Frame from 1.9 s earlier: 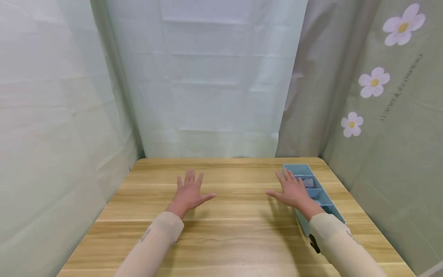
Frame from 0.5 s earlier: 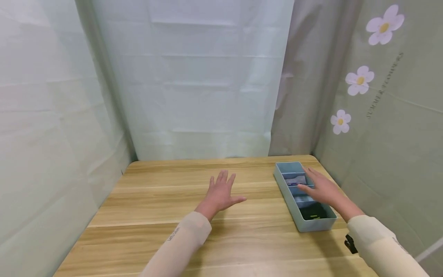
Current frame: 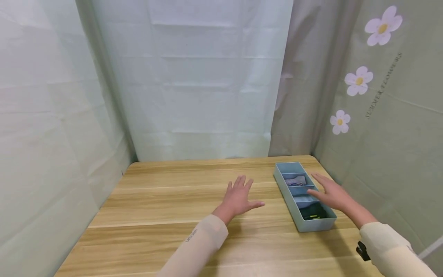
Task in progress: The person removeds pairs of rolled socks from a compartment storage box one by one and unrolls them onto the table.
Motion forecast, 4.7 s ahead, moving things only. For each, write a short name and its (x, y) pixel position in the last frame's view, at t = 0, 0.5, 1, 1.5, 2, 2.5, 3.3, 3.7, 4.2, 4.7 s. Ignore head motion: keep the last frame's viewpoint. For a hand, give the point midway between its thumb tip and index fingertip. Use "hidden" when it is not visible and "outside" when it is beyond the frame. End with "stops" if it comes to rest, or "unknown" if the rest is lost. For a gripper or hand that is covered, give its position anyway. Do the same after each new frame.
left hand: (251, 191) (266, 197) (279, 201) (292, 207) (295, 211) stops
right hand: (303, 183) (307, 190) (310, 199) (310, 205) (310, 208) (309, 211) (306, 213) (306, 215) (304, 218) (302, 212)

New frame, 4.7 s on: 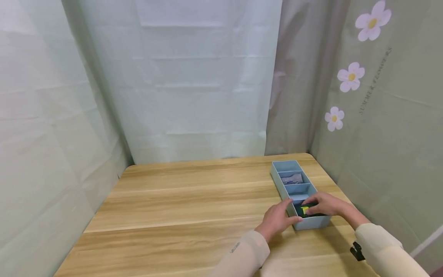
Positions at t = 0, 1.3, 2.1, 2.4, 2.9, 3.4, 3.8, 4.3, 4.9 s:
dark green pair of socks with yellow accents: (307, 210) (309, 196) (278, 189) (270, 188) (254, 185) (237, 187) (224, 188) (211, 191) (190, 201)
left hand: (291, 208) (278, 199) (252, 178) (247, 177) (236, 180) (225, 185) (212, 186) (197, 188) (178, 199)
right hand: (298, 210) (302, 194) (273, 186) (264, 186) (248, 184) (229, 187) (218, 184) (208, 189) (188, 200)

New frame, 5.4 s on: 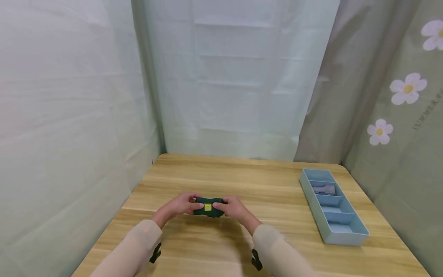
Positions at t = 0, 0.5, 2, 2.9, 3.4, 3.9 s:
right hand: (207, 207) (203, 208) (200, 222) (193, 237) stops

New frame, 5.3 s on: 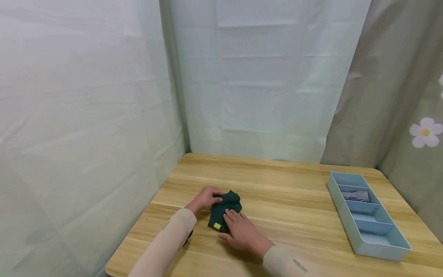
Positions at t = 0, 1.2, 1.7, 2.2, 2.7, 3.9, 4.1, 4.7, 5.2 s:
left hand: (216, 197) (219, 195) (213, 188) (215, 188) (214, 183) (211, 177) (212, 177) (210, 178) (216, 187)

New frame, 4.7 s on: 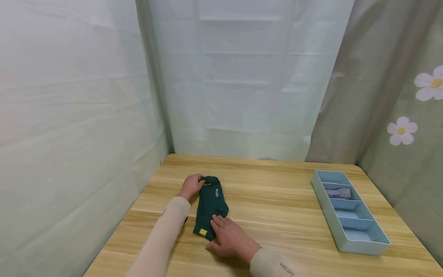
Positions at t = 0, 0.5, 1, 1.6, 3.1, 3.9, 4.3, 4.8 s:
dark green pair of socks with yellow accents: (210, 206) (211, 206) (210, 206) (217, 203) (221, 200) stops
left hand: (196, 180) (202, 190) (203, 186) (197, 188) (192, 193) (189, 194) (189, 198) (187, 198)
right hand: (200, 236) (200, 235) (201, 235) (216, 222) (218, 223) (230, 221) (232, 218) (220, 216)

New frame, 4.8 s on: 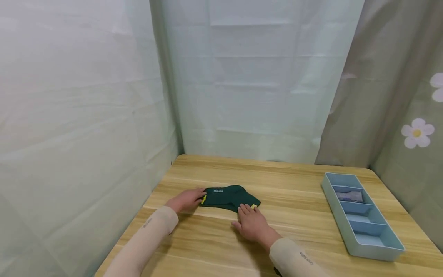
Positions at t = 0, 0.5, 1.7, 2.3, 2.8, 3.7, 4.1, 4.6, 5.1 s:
left hand: (196, 197) (192, 202) (198, 204) (199, 215) (205, 215) (212, 200) (209, 203) (204, 189) (207, 188)
right hand: (228, 216) (235, 213) (228, 203) (233, 204) (232, 202) (221, 215) (226, 213) unknown

